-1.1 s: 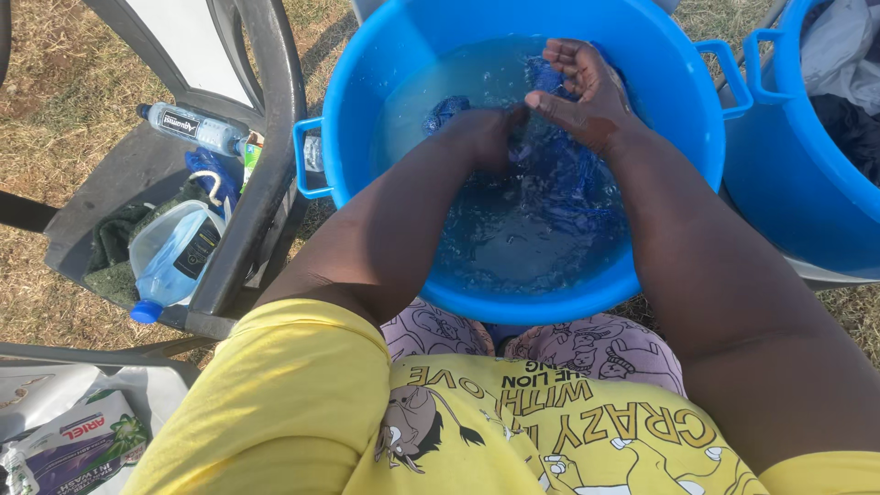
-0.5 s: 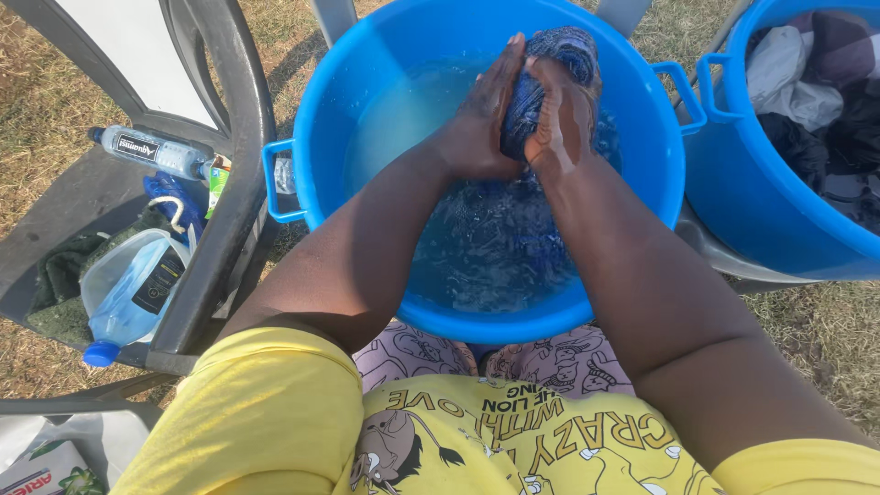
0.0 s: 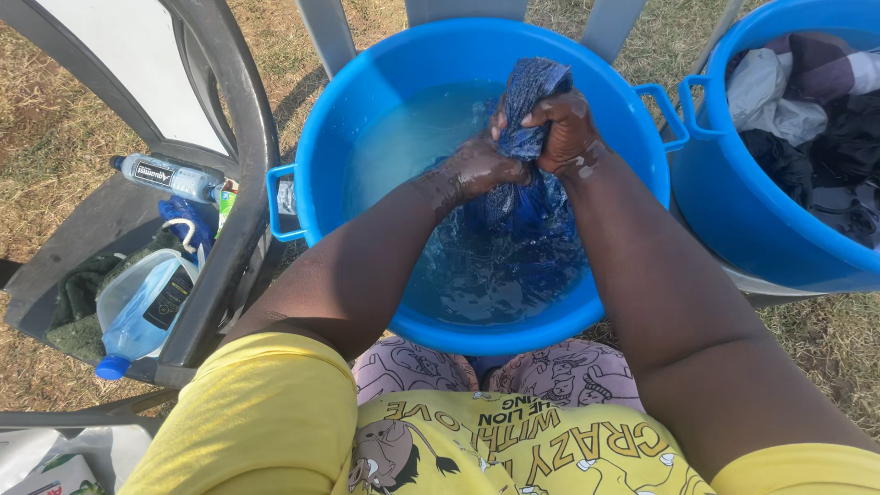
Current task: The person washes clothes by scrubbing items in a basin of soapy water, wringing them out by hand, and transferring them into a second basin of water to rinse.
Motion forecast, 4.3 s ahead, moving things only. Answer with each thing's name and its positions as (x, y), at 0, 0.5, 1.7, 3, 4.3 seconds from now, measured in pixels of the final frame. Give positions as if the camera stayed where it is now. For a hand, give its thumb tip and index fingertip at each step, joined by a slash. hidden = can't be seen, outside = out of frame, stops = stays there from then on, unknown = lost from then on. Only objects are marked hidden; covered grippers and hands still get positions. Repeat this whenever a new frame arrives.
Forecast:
blue patterned garment: (525, 151) (512, 138) (542, 137) (624, 103) (834, 128)
left hand: (525, 180)/(517, 154) (530, 100)/(504, 58) (523, 109)/(516, 63) (541, 105)/(533, 82) (555, 182)/(571, 160)
right hand: (533, 106)/(511, 84) (480, 161)/(481, 130) (478, 162)/(487, 85) (562, 101)/(568, 79) (734, 167)/(760, 143)

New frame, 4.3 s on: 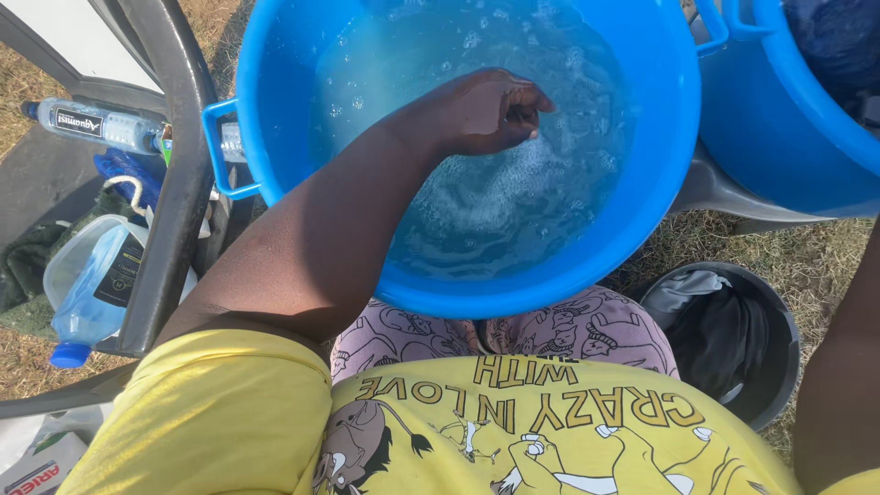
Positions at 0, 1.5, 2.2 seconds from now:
black garment: (715, 334) (715, 334) (714, 306)
left hand: (534, 130)/(550, 105) (673, 298)/(699, 269) (696, 347)/(790, 290)
right hand: (728, 97)/(756, 66) (696, 309)/(770, 316) (723, 345)/(767, 327)

